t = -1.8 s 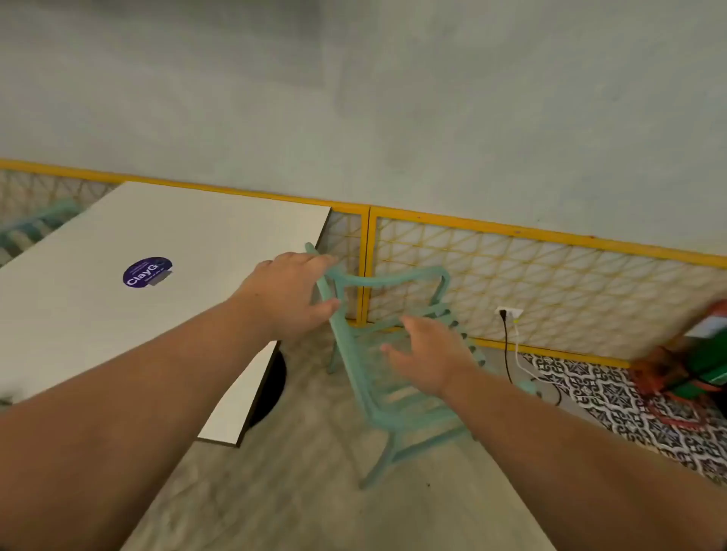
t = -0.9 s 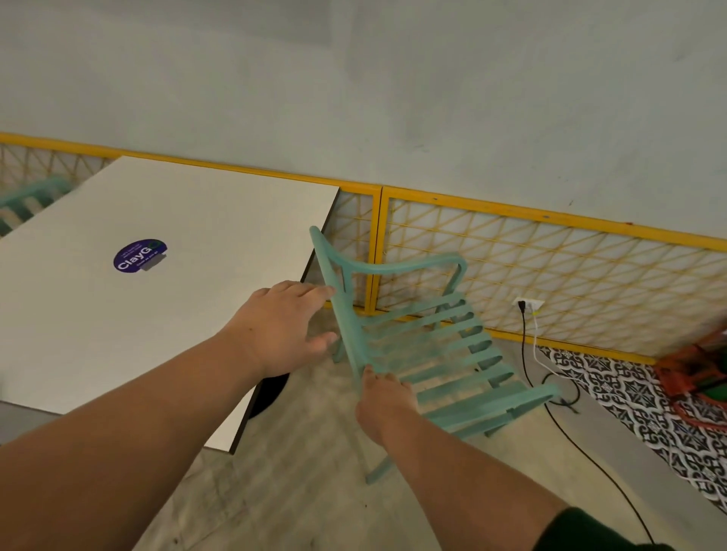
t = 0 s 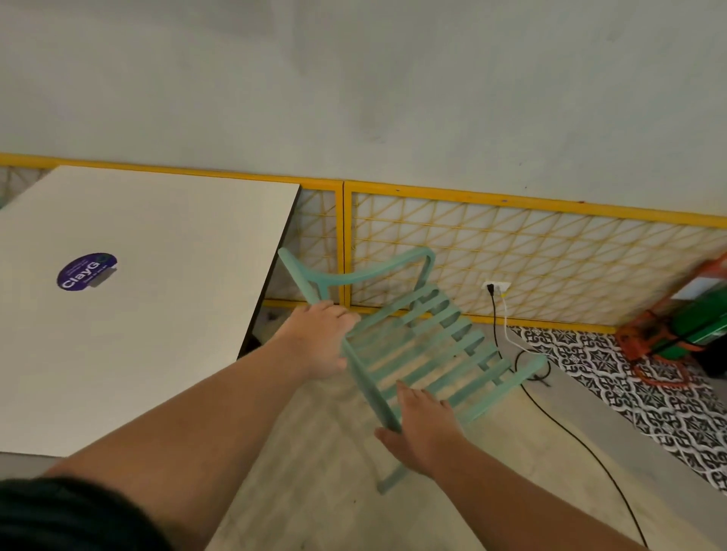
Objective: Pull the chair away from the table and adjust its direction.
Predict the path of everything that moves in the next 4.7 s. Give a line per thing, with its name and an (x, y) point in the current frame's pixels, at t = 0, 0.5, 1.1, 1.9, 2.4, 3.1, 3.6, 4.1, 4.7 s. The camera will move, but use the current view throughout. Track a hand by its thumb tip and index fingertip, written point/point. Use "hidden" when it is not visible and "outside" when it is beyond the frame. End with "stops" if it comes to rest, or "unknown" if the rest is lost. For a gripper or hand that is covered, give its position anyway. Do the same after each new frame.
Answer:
mint green slatted armchair: (403, 347) (407, 343) (410, 350) (434, 367) (434, 364) (438, 373) (448, 381) (435, 371) (432, 374)
left hand: (349, 358)/(360, 312) (367, 400)/(352, 363) (396, 411)/(372, 361) (398, 405)/(388, 364) (399, 387)/(382, 372) (427, 412)/(405, 391) (443, 421)/(422, 378) (374, 366)/(356, 329) (387, 387)/(336, 383)
right hand: (376, 425)/(400, 376) (388, 423)/(400, 389) (429, 441)/(424, 442) (446, 436)/(459, 432) (470, 444)/(449, 435) (506, 465)/(480, 453) (494, 459)/(499, 439) (426, 423)/(451, 441) (426, 420)/(454, 442)

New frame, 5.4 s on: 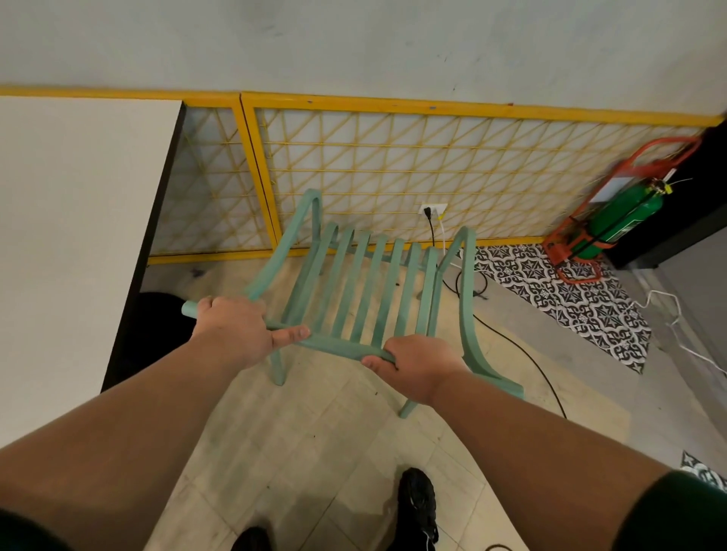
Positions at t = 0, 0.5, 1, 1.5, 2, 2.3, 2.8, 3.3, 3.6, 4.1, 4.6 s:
left hand: (312, 331)/(253, 339) (342, 347)/(285, 370) (345, 349)/(286, 374) (328, 359)/(286, 342) (322, 358)/(285, 364) (336, 363)/(279, 387) (365, 382)/(314, 414) (362, 380)/(321, 401) (354, 375)/(327, 389) (349, 370)/(337, 379) (365, 369)/(358, 382)
right hand: (363, 357)/(397, 369) (397, 361)/(432, 364) (402, 356)/(435, 357) (426, 327)/(444, 325) (397, 351)/(429, 359) (407, 342)/(434, 347) (433, 340)/(445, 328) (429, 334)/(468, 302) (436, 321)/(454, 321) (437, 353)/(432, 341) (458, 350)/(450, 334)

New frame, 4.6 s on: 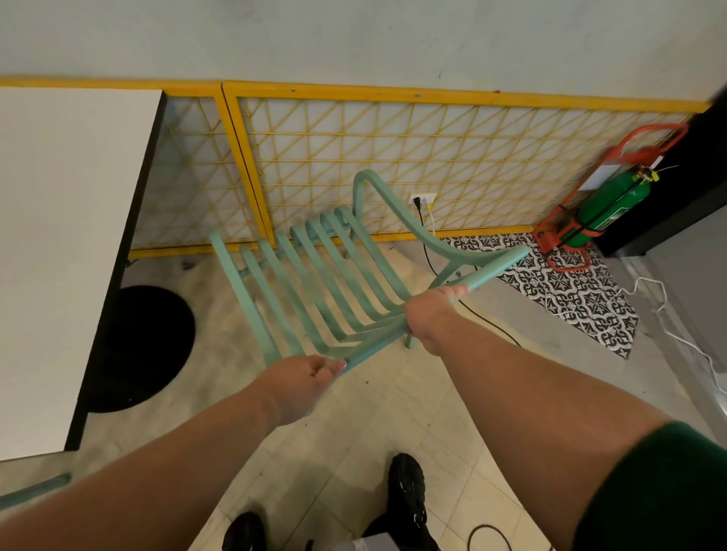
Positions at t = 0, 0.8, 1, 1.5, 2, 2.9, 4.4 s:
mint green slatted armchair: (338, 290) (351, 285) (352, 283) (354, 281) (357, 275) (366, 271) (367, 273)
left hand: (342, 356)/(338, 369) (384, 352)/(374, 382) (384, 355)/(380, 365) (385, 389)/(411, 343) (391, 382)/(415, 343) (450, 349)/(460, 311) (420, 369)/(412, 370)
right hand: (437, 337)/(430, 322) (434, 294)/(449, 269) (428, 287)/(471, 264) (439, 296)/(459, 274) (411, 302)/(432, 269) (446, 278)/(453, 256) (413, 357)/(427, 345)

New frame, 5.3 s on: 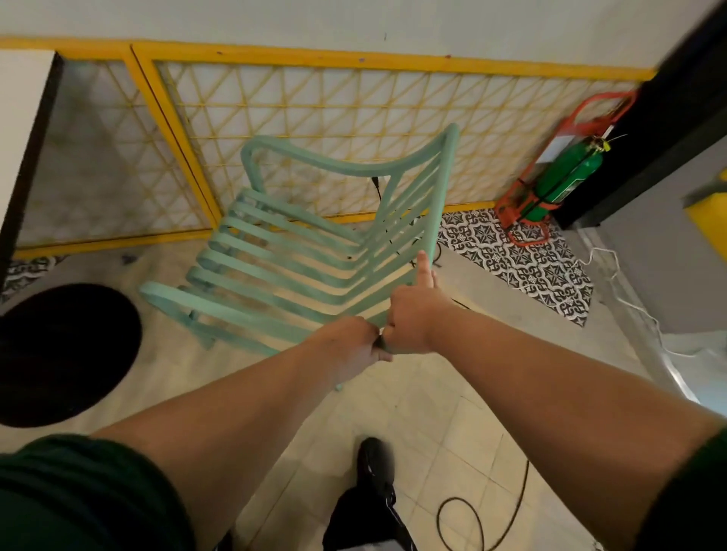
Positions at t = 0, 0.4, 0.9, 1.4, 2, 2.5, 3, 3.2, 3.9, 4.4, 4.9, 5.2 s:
mint green slatted armchair: (312, 261) (318, 258) (323, 250) (330, 255) (329, 254) (319, 259) (315, 261) (316, 259) (309, 257) (297, 252) stops
left hand: (391, 352)/(375, 348) (424, 331)/(402, 327) (394, 334)/(373, 313) (313, 320)/(297, 318) (309, 319)/(286, 318) (313, 328)/(288, 328) (321, 331)/(298, 334) (286, 340)/(269, 337) (258, 340)/(241, 337) (244, 333)/(227, 333) (258, 289)/(238, 254) (175, 301)/(141, 239)
right hand: (391, 322)/(412, 321) (413, 305)/(423, 308) (423, 269)/(420, 236) (436, 273)/(431, 231) (436, 278)/(425, 236) (439, 263)/(416, 227) (432, 253)/(417, 220) (424, 249)/(425, 232) (428, 244)/(410, 233) (414, 230)/(395, 214) (378, 253)/(387, 230) (309, 259)/(332, 205)

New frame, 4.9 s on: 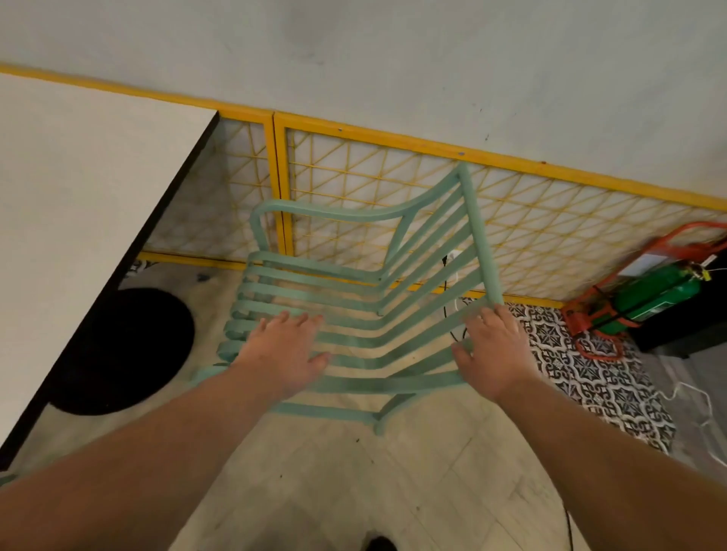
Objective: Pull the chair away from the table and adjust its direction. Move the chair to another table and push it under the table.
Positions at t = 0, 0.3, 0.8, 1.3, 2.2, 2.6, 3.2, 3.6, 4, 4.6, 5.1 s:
left hand: (331, 349)/(319, 309) (266, 350)/(253, 283) (132, 296)/(112, 197) outside unknown
right hand: (456, 342)/(467, 319) (402, 340)/(431, 290) (317, 303)/(368, 227) (172, 475)/(218, 366) unknown

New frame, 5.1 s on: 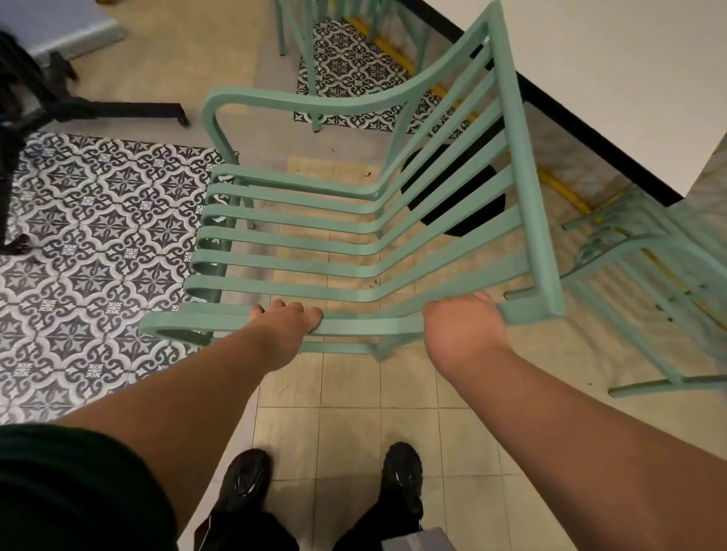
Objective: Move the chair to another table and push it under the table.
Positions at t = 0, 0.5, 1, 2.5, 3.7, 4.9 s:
mint green slatted armchair: (369, 227) (368, 241) (366, 232) (381, 245) (367, 241) (372, 231)
left hand: (280, 335)/(314, 317) (247, 314)/(283, 310) (330, 360)/(337, 315) (374, 372)/(401, 331) (379, 342)/(386, 335) (440, 343)/(431, 342)
right hand: (443, 323)/(433, 325) (405, 349)/(396, 349) (394, 318)/(397, 320) (473, 265)/(483, 307) (439, 281)/(442, 300) (471, 229)/(490, 221)

